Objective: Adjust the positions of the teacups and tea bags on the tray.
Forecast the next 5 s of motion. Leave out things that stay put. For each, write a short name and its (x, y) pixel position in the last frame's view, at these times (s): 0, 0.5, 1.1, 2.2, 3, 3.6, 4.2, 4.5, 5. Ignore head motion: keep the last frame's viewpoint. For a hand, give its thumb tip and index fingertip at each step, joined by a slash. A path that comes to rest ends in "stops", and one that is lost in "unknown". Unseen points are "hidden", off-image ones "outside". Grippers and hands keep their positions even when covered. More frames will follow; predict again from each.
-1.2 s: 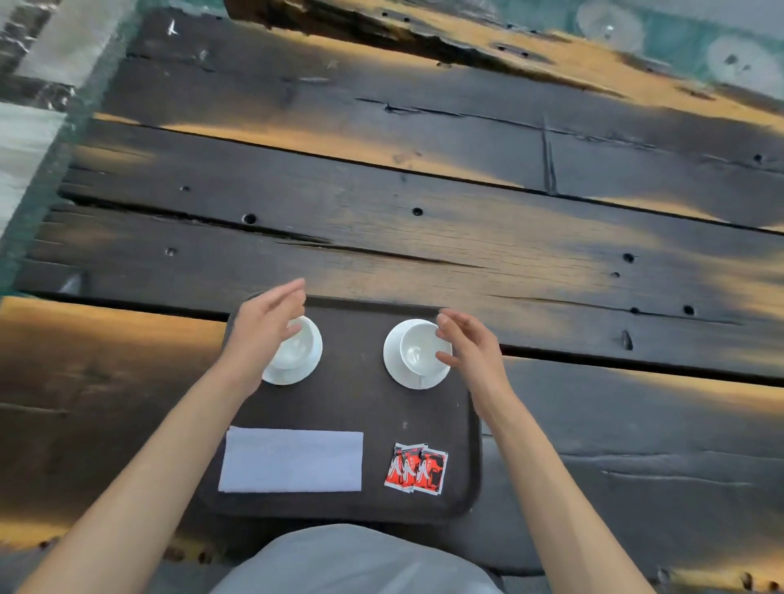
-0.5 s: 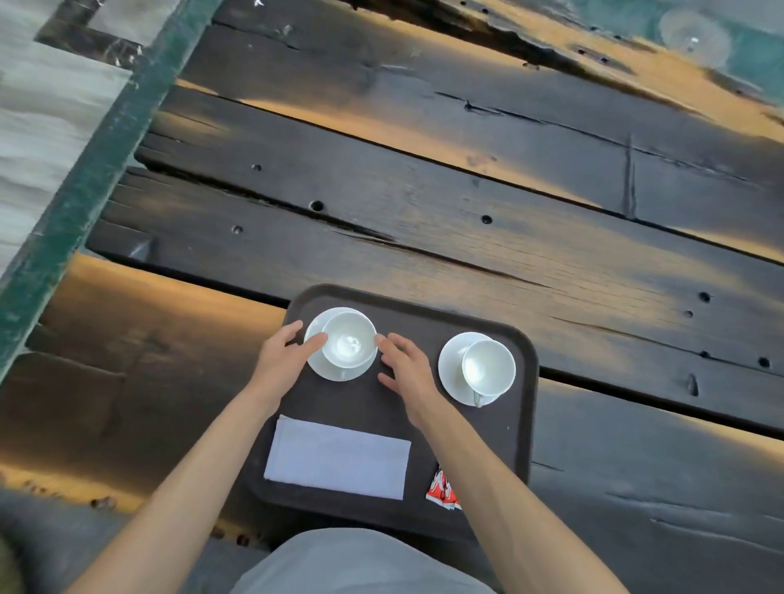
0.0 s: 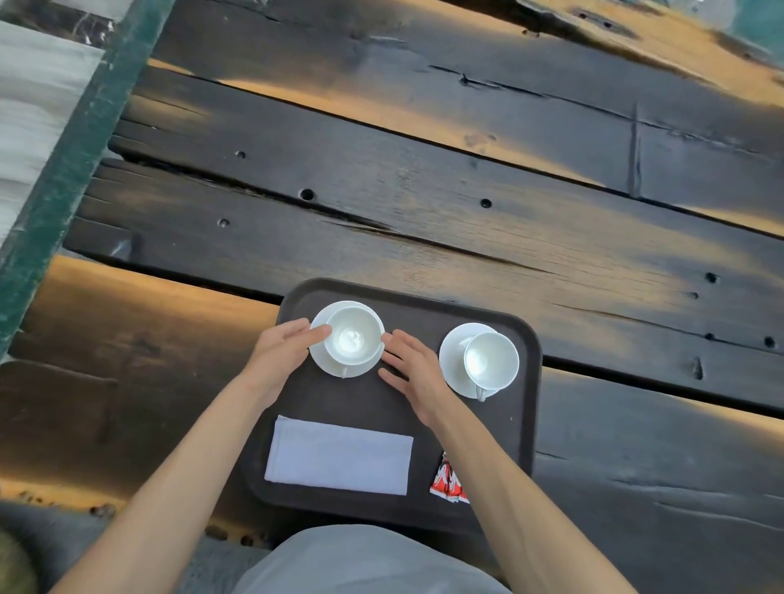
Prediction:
white teacup with saucer: (349, 338) (376, 337) stops
red tea bag packets: (448, 483) (448, 483) (448, 483) (448, 483) (448, 483) (448, 483) (448, 483) (448, 483) (465, 480)
left hand: (329, 325)/(317, 316) (360, 328)/(352, 316) (357, 331)/(351, 320) (352, 331)/(353, 341) (285, 449)/(274, 428) (334, 461)/(322, 415) (320, 451)/(308, 406) (352, 466)/(352, 429) (449, 480)/(443, 454)
right hand: (382, 336)/(393, 336) (410, 333)/(415, 332) (408, 335)/(407, 336) (407, 336)/(408, 338) (416, 457)/(412, 448) (365, 489)/(378, 437) (377, 488)/(403, 432) (431, 483)/(441, 441) (482, 481)/(496, 457)

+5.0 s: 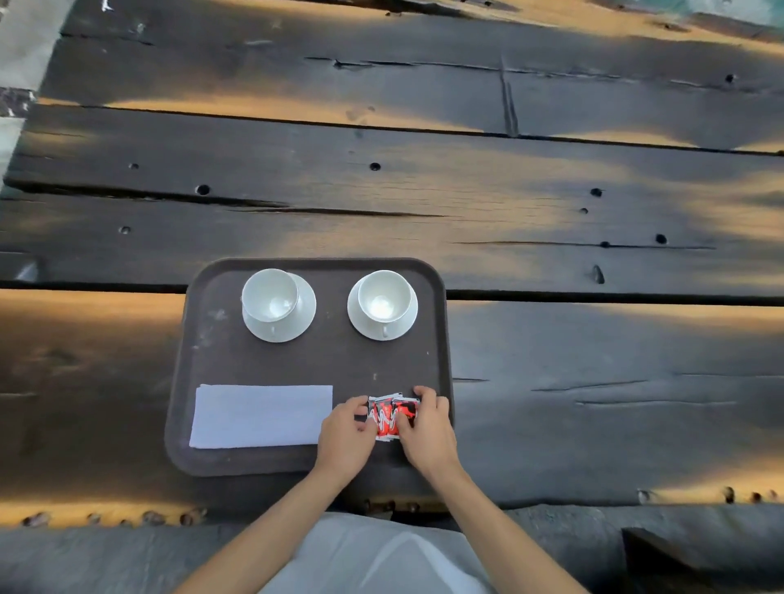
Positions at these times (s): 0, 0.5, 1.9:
right hand: (403, 412)/(417, 390) (391, 412)/(397, 388) (404, 407)/(406, 391)

